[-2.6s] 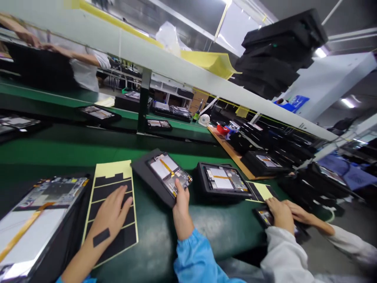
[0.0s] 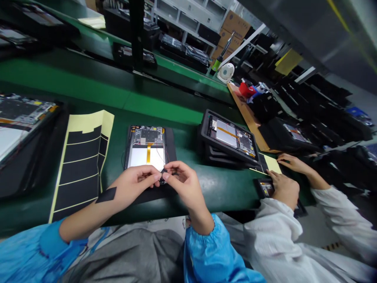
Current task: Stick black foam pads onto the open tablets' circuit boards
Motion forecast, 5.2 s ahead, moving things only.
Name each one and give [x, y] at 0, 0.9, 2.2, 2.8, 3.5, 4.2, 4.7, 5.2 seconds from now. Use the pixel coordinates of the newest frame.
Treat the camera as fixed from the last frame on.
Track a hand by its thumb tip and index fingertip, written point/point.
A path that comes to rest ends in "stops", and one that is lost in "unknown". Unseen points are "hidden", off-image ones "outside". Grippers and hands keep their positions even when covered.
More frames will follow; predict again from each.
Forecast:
left hand: [163, 175]/[159, 185] [148, 182]/[161, 183] [148, 184]/[153, 183] [158, 181]/[156, 185] [153, 185]/[155, 188] [147, 186]/[157, 183] [138, 173]/[154, 180] [146, 189]/[158, 185]
right hand: [162, 176]/[164, 170] [161, 188]/[157, 187] [163, 180]/[157, 175] [143, 193]/[134, 191] [147, 191]/[145, 198] [175, 183]/[167, 177] [161, 196]/[159, 178] [162, 199]/[163, 176]

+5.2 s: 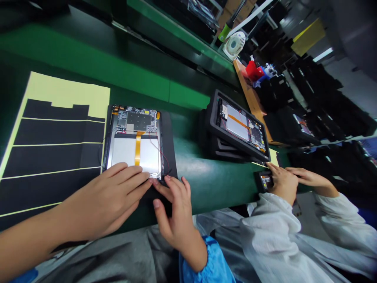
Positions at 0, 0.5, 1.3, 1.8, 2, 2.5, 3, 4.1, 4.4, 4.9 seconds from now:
left hand: [137, 194]/[153, 186] [137, 196]/[156, 187] [144, 201]/[154, 184] [145, 192]/[152, 178] [148, 189]/[154, 176] [154, 189]/[160, 174] [140, 189]/[154, 179] [144, 187]/[157, 181] [152, 183]/[157, 178] [150, 184]/[157, 179]
right hand: [158, 203]/[161, 178] [161, 204]/[167, 182] [174, 183]/[163, 178] [171, 184]/[161, 178] [173, 184]/[163, 177] [173, 185]/[161, 178] [171, 179]/[163, 177] [158, 152]/[156, 153] stops

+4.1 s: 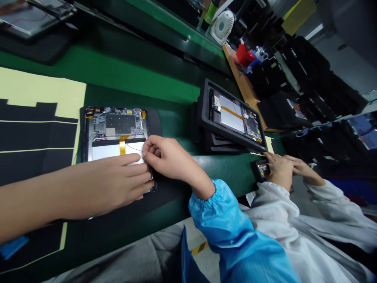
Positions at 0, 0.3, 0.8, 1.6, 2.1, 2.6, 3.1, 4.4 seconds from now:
left hand: [136, 196]/[150, 188] [144, 191]/[149, 185] [141, 193]/[150, 184] [135, 188]/[149, 185] [135, 192]/[143, 192] [138, 194]/[143, 188] [142, 196]/[151, 179] [132, 189]/[143, 187]
right hand: [148, 156]/[145, 157] [150, 155]/[147, 156] [148, 155]/[147, 155] [153, 183]/[152, 187] [154, 183]/[152, 187] [153, 182]/[153, 182] [172, 173]/[165, 172] [155, 193]/[144, 181]

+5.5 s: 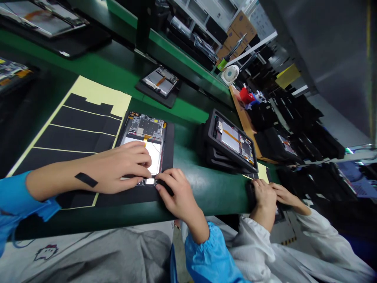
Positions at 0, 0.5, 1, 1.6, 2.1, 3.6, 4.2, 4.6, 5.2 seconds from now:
left hand: [140, 173]/[147, 182] [149, 179]/[152, 182] [148, 200]/[152, 201] [169, 151]/[164, 150] [164, 142]/[165, 145] [160, 142]/[161, 149] [158, 140]/[160, 147] stops
right hand: [157, 185]/[153, 180] [158, 180]/[151, 172] [140, 224]/[136, 232] [164, 178]/[167, 160] [160, 185]/[167, 161] [160, 151]/[163, 152] [163, 148]/[167, 145] [169, 156]/[163, 152] [163, 147]/[159, 151]

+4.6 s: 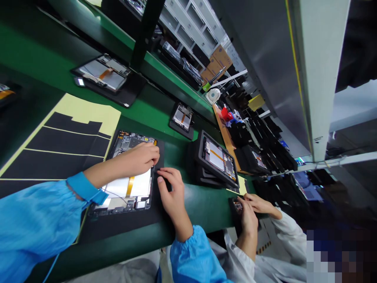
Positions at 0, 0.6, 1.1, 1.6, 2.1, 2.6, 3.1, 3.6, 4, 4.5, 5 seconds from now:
left hand: [151, 160]/[152, 166] [149, 158]/[151, 165] [151, 159]/[152, 166] [154, 163]/[152, 165] [152, 160]/[159, 161] [150, 159]/[157, 162] [151, 159]/[156, 162] [150, 160]/[155, 163] [151, 160]/[155, 163] [151, 159]/[157, 161] [151, 159]/[159, 157]
right hand: [160, 177]/[155, 172] [154, 168]/[150, 171] [158, 172]/[155, 174] [159, 182]/[158, 178] [155, 191]/[153, 182] [155, 172]/[159, 170] [157, 173]/[159, 172] [155, 175]/[154, 171] [154, 174]/[154, 170] [152, 172]/[154, 162] [150, 175]/[147, 172]

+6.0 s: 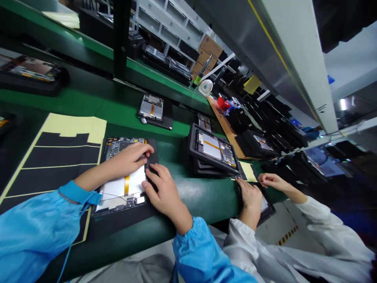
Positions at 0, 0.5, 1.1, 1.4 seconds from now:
right hand: [143, 182]/[142, 172] [147, 170]/[143, 162] [148, 164]/[145, 164] [149, 165]/[147, 168]

